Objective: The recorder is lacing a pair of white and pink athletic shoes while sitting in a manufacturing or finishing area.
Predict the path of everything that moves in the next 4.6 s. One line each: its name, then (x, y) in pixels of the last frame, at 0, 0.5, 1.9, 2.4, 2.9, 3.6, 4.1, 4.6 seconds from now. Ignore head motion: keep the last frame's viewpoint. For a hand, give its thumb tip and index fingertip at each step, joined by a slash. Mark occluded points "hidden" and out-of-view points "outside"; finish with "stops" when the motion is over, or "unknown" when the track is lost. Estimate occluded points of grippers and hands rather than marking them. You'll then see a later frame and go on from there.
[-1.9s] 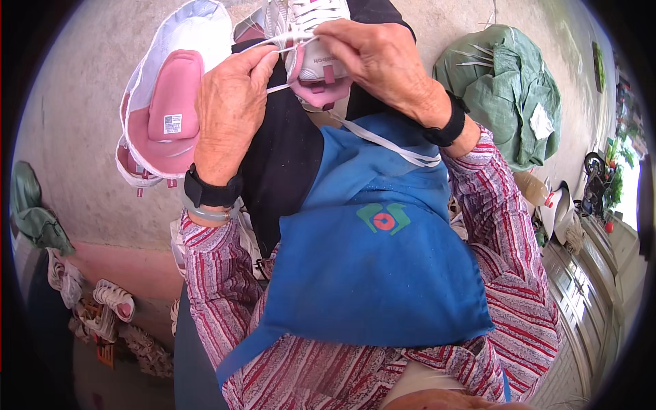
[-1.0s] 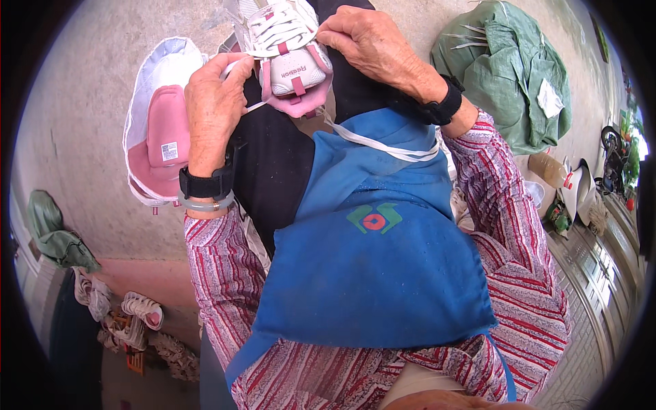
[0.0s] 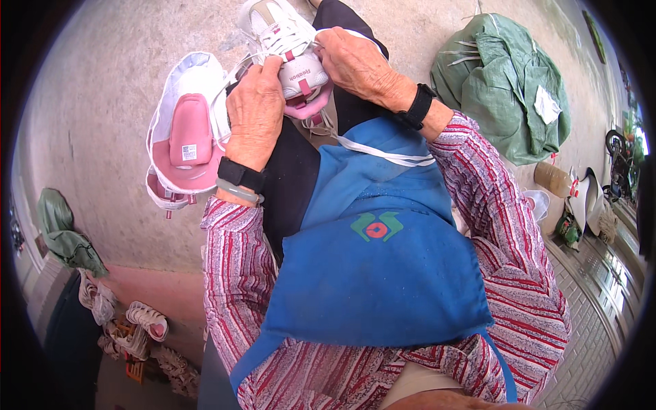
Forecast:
white shoelace: (287, 45) (291, 41) (320, 138) (356, 109) (299, 107) (303, 68) (296, 68) (303, 61)
left hand: (276, 70)/(279, 62) (287, 76)/(283, 72) (354, 159)/(369, 176) (324, 155)/(332, 145) (308, 116)/(330, 123) (143, 237)/(160, 241) (85, 296)/(83, 288) (284, 72)/(274, 57)
right hand: (321, 51)/(325, 42) (329, 62)/(327, 53) (410, 159)/(401, 168) (357, 124)/(354, 137) (358, 126)/(352, 129) (378, 53)/(379, 69) (379, 43)/(384, 52) (360, 98)/(353, 87)

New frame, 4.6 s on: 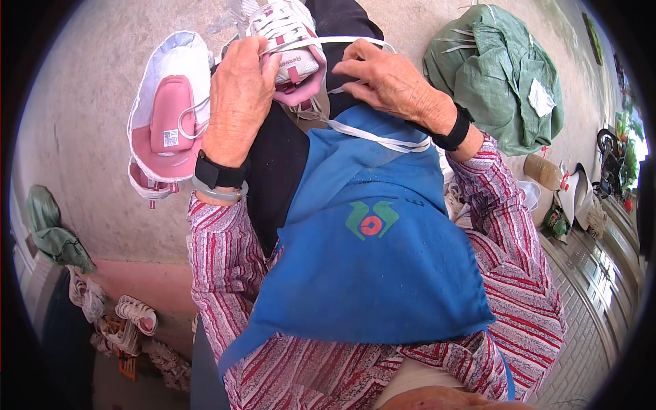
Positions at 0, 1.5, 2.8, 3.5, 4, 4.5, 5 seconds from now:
white and pink sneaker: (288, 47) (286, 52) (290, 47) (289, 40) (285, 34) (276, 42) (276, 42)
white shoelace: (293, 44) (288, 52) (294, 48) (290, 40) (285, 25) (278, 42) (332, 138)
left hand: (273, 55)/(264, 40) (247, 76)/(244, 75) (267, 57)/(264, 55) (276, 60)/(267, 52) (269, 54)/(272, 48) (280, 87)/(274, 84) (298, 74)/(326, 77)
right hand: (351, 83)/(345, 72) (341, 57)/(346, 54) (325, 44)/(331, 37) (330, 39)/(332, 32) (320, 43)/(312, 33) (320, 81)/(318, 74) (369, 259)/(373, 252)

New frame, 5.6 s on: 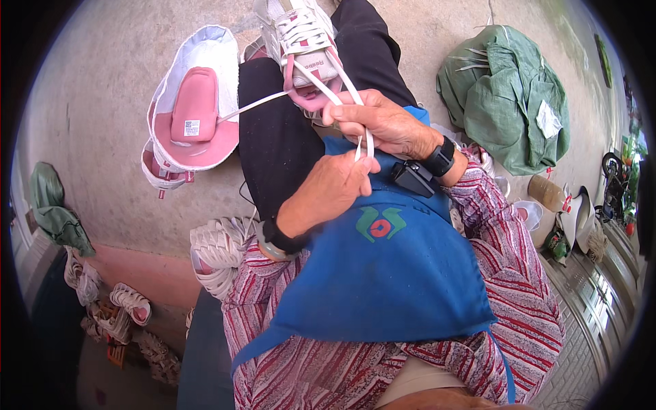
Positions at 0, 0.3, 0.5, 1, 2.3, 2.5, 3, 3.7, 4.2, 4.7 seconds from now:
white and pink sneaker: (304, 47) (304, 47) (304, 47) (304, 47) (306, 49) (306, 54) (302, 54) stops
white shoelace: (346, 100) (355, 118) (330, 109) (320, 92) (293, 43) (295, 38) stops
left hand: (367, 156)/(370, 167) (302, 77)/(299, 80) (316, 84)/(312, 91) (300, 73)/(296, 78) (284, 46)/(273, 56) (293, 7)/(272, 3) (278, 39)/(271, 47) (275, 16)/(265, 22) (282, 47)/(275, 54) (279, 42)/(273, 53)
right hand: (338, 108)/(329, 123) (361, 137)/(359, 154) (338, 161)/(334, 162) (350, 54)/(353, 45) (327, 34)/(330, 32) (308, 7)/(312, 4) (323, 15)/(327, 23) (311, 11)/(313, 19) (298, 35)/(305, 25) (295, 3)/(303, 5)

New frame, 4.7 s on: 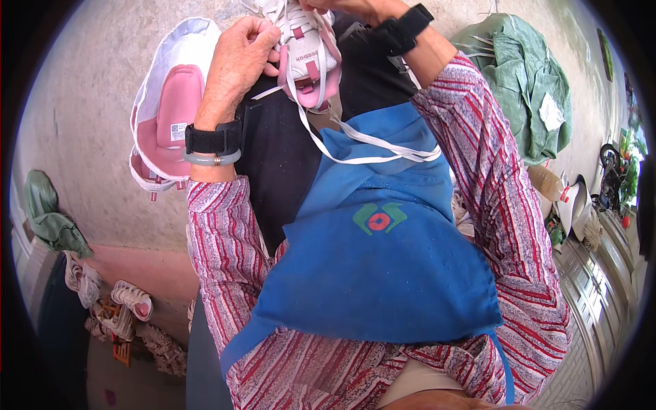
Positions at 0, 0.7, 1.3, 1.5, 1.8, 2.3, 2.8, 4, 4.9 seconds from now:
white and pink sneaker: (303, 47) (308, 28) (308, 28) (308, 28) (308, 28) (308, 28) (308, 28) (309, 42) (296, 25)
white shoelace: (289, 25) (304, 85) (299, 89) (298, 101) (286, 101) (294, 108) (315, 29) (294, 39) (281, 27)
left hand: (277, 29)/(271, 40) (304, 86)/(305, 96) (295, 96)/(308, 107) (289, 101)/(310, 106) (288, 110)/(307, 115) (292, 134)/(307, 149) (180, 45)/(203, 32) (291, 54)/(304, 55) (314, 53)/(312, 44)
right hand: outside (326, 97)/(336, 100) (308, 120)/(318, 133) (305, 142)/(316, 147) (344, 113)/(341, 120) (309, 109)/(288, 124) (443, 16)/(414, 10) (356, 46)/(355, 40) (331, 41)/(323, 33)

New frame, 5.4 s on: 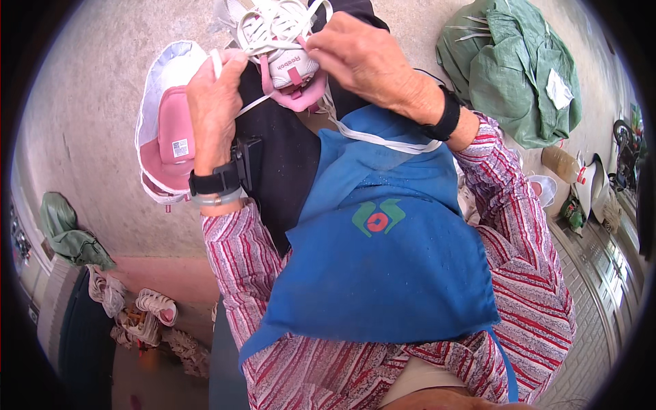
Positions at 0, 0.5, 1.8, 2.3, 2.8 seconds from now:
white and pink sneaker: (284, 49) (298, 54) (289, 36) (291, 32) (287, 29)
white shoelace: (273, 43) (281, 37) (299, 36) (307, 36) (305, 35)
left hand: (239, 52)/(242, 55) (251, 67)/(258, 64) (287, 56)/(293, 50) (299, 58)/(293, 53) (295, 51)/(285, 44)
right hand: (320, 51)/(320, 43) (319, 17)/outside (324, 67)/(324, 62) (321, 69)/(321, 59) (319, 69)/(317, 61)

